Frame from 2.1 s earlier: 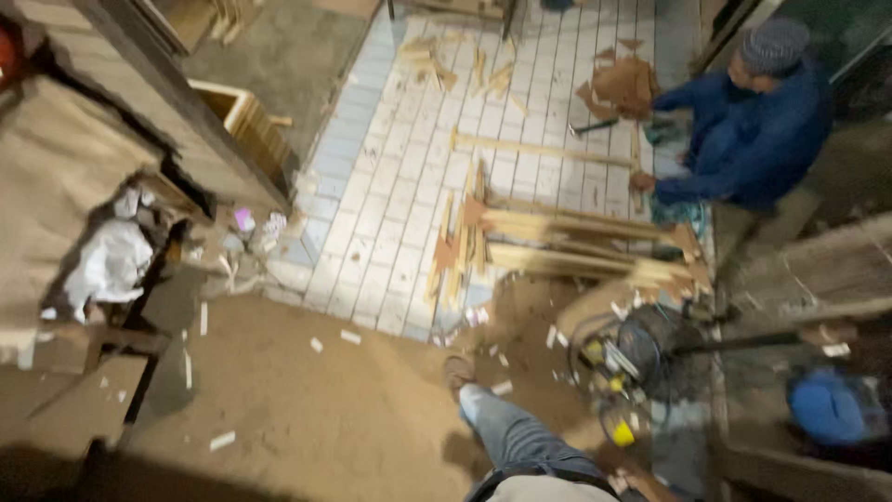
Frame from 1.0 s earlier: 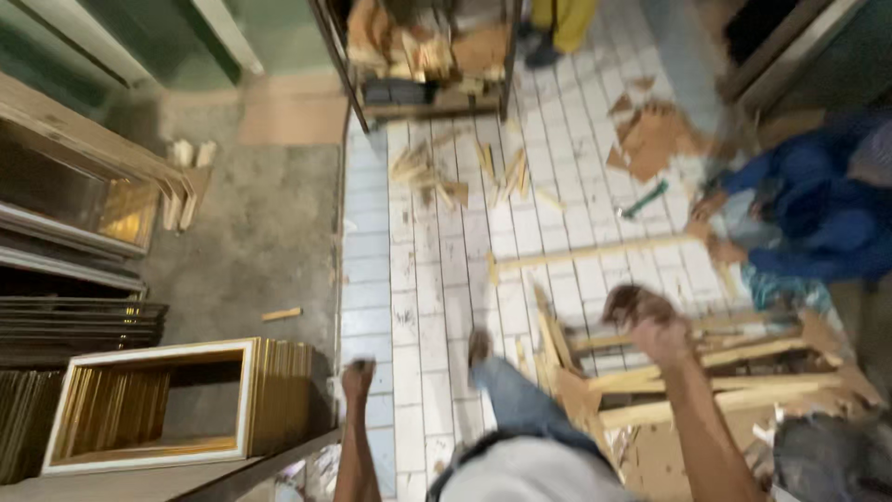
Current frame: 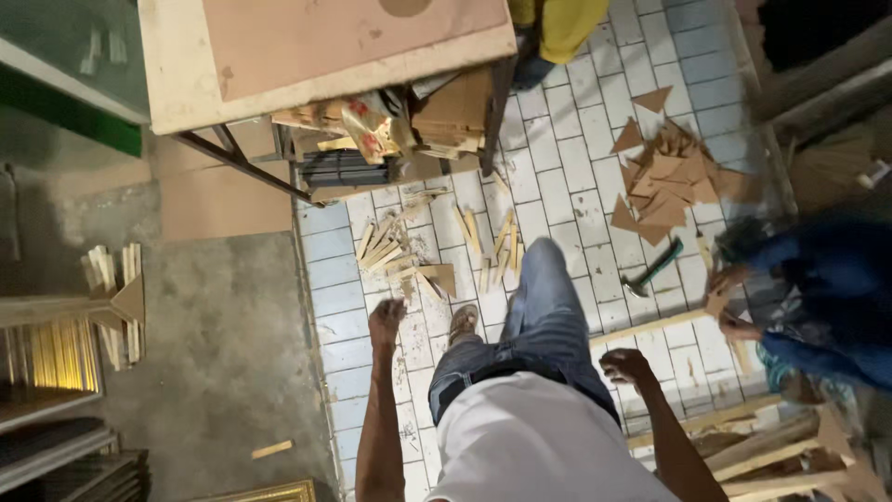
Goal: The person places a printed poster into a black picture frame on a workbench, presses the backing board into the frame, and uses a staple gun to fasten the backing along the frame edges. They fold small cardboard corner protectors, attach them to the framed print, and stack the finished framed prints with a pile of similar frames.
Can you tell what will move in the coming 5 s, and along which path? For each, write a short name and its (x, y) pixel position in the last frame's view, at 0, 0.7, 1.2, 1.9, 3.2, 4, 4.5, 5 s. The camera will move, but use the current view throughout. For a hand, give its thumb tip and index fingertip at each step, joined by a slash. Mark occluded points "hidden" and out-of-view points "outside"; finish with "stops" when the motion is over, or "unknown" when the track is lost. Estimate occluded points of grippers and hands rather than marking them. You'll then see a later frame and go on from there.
left hand: (402, 287)/(408, 291) (521, 171)/(512, 178) (562, 139)/(566, 152) (559, 135)/(564, 149) (569, 147)/(571, 159) (539, 352)/(547, 348) outside/(573, 490) outside
right hand: (586, 351)/(586, 351) (617, 16)/(618, 22) (610, 64)/(617, 70) (596, 40)/(601, 49) (596, 49)/(597, 56) (510, 210)/(517, 202) (437, 423)/(436, 421) outside

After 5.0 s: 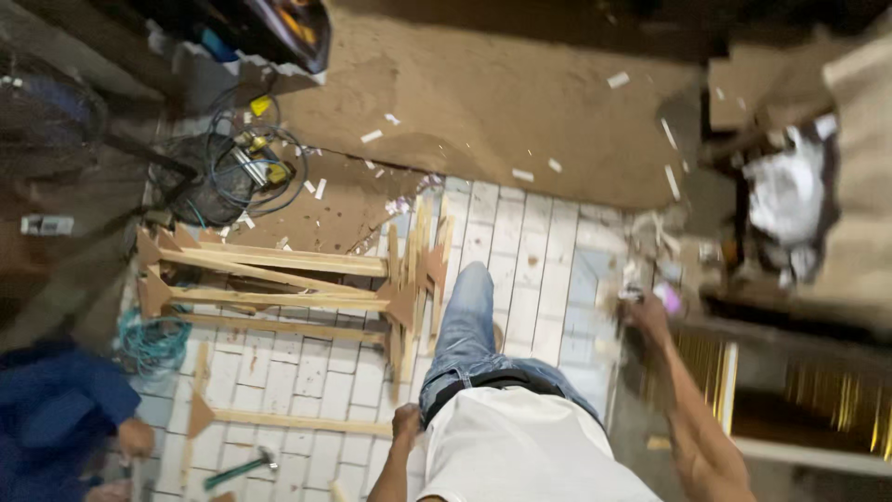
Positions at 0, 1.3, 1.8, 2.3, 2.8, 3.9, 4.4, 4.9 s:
left hand: (424, 394)/(424, 406) outside outside outside outside outside outside outside
right hand: (609, 290)/(610, 276) outside outside outside outside unknown

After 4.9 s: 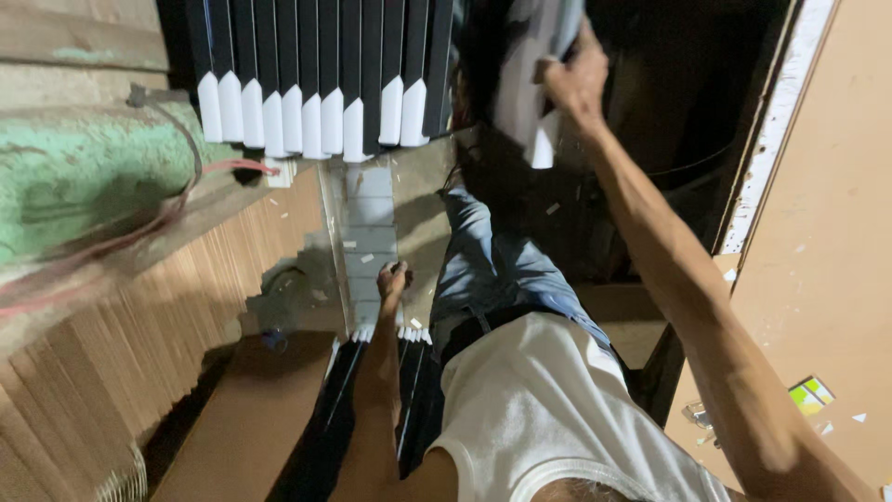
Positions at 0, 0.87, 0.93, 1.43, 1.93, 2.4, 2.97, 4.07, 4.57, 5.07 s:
black-framed grey print with white corner protectors: (532, 72) (614, 73) stops
left hand: (412, 242)/(413, 248) (740, 152)/(736, 147) (797, 176)/(796, 170) (839, 240)/(846, 238) (822, 233)/(826, 230) outside outside outside outside outside
right hand: (527, 32)/outside (866, 316)/(863, 306) outside outside outside (832, 422)/(860, 437) outside unknown

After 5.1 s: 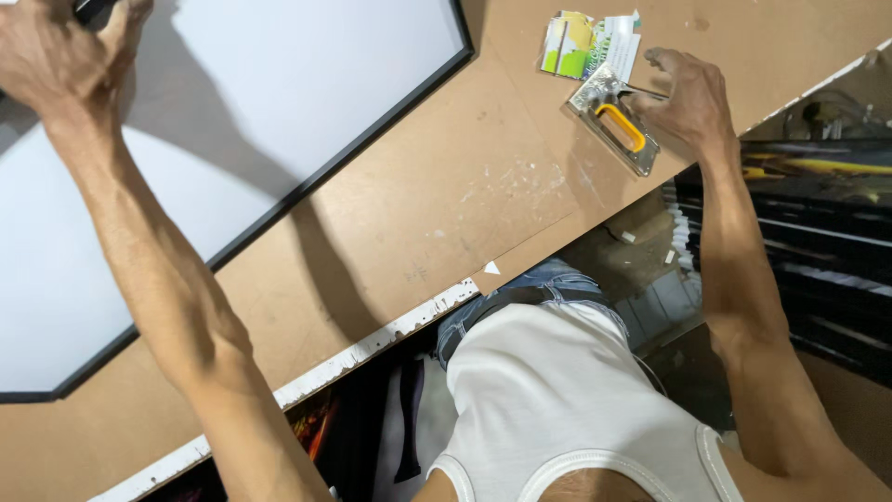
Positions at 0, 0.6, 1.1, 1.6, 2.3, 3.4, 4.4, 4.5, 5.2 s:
black-framed print of a lantern-lit garden with white backing: (181, 153) (298, 233) (313, 250) stops
metal staple gun with yellow grip: (613, 123) (613, 123) (613, 123) (613, 123) (613, 123) (613, 123) (607, 131) (611, 128) (492, 15)
green and white printed cardboard corner piece: (596, 45) (596, 62) (577, 43) (466, 38) (460, 72) (462, 70) (460, 61) (462, 59) (462, 53)
left hand: (143, 21)/(75, 27) (296, 146)/(252, 178) (336, 120)/(307, 105) (433, 13)/(424, 26) (434, 78)/(431, 77) (492, 98)/(455, 76) (477, 78)/(456, 68) (479, 78)/(459, 68) (483, 67)/(464, 58)
right hand: (637, 99)/(654, 54) (620, 77)/(644, 61) (629, 42)/(631, 35) (490, 21)/(492, 13) (480, 82)/(477, 83) (482, 74)/(485, 71) (636, 158)/(615, 139) (642, 150)/(627, 137) (549, 11)/(528, 8)

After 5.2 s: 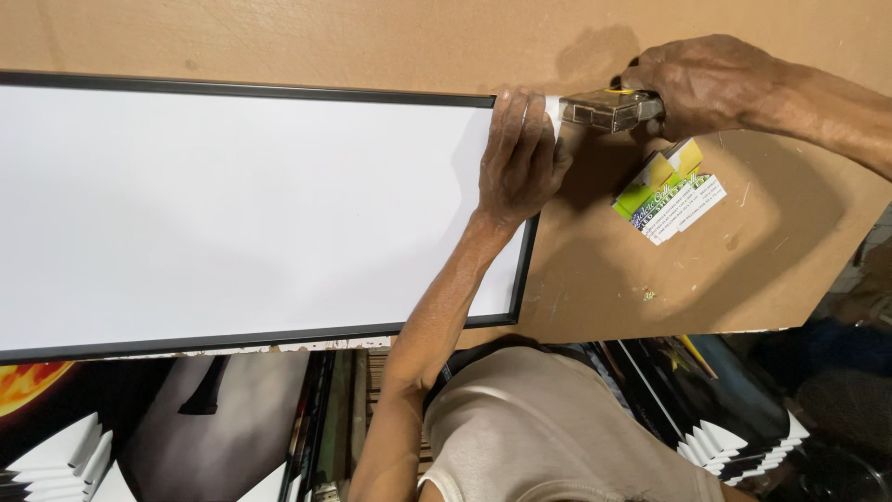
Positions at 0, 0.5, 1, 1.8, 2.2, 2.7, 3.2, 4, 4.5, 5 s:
green and white printed cardboard corner piece: (552, 110) (549, 108) (531, 106) hidden hidden hidden hidden hidden hidden hidden
green and white printed cardboard corner piece: hidden hidden hidden (583, 288) (556, 310) (498, 291) (494, 280) (496, 285) (506, 293) (508, 298)
left hand: (556, 134)/(548, 109) (556, 135)/(544, 115) (512, 177)/(508, 158) (548, 349)/(550, 323) (523, 391)/(522, 362) (483, 327)/(482, 320) (471, 310)/(473, 304) (473, 311)/(475, 303) (490, 322)/(493, 313) (500, 301)/(497, 305)
right hand: (655, 131)/(641, 104) (630, 116)/(636, 90) unknown

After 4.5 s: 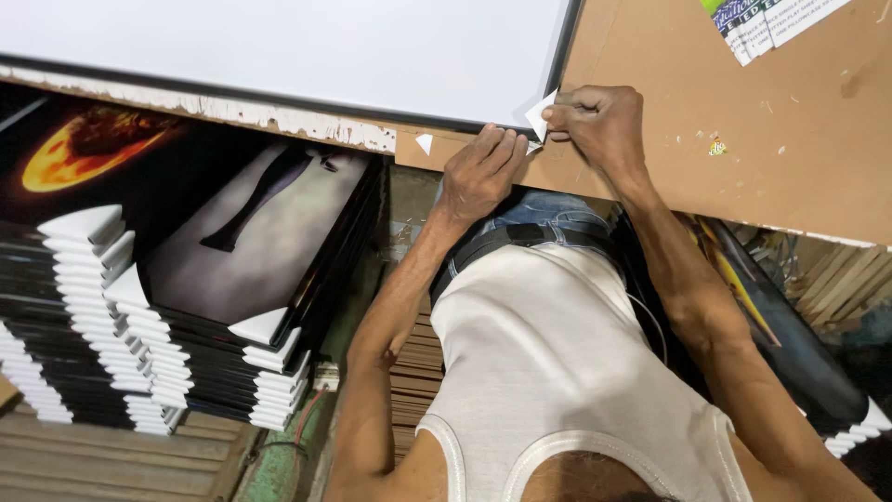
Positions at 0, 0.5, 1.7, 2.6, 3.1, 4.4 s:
metal staple gun with yellow grip: hidden hidden hidden (573, 194) (674, 144) (646, 162)
green and white printed cardboard corner piece: (541, 123) (543, 130) (530, 139) (541, 153) (541, 140) (543, 138)
left hand: (516, 153)/(522, 137) (533, 133)/(528, 139) (511, 160)/(516, 154) (527, 168)/(541, 155) (521, 151)/(537, 142) (527, 148)/(547, 137)
right hand: (551, 109)/(552, 106) (549, 144)/(554, 134) unknown

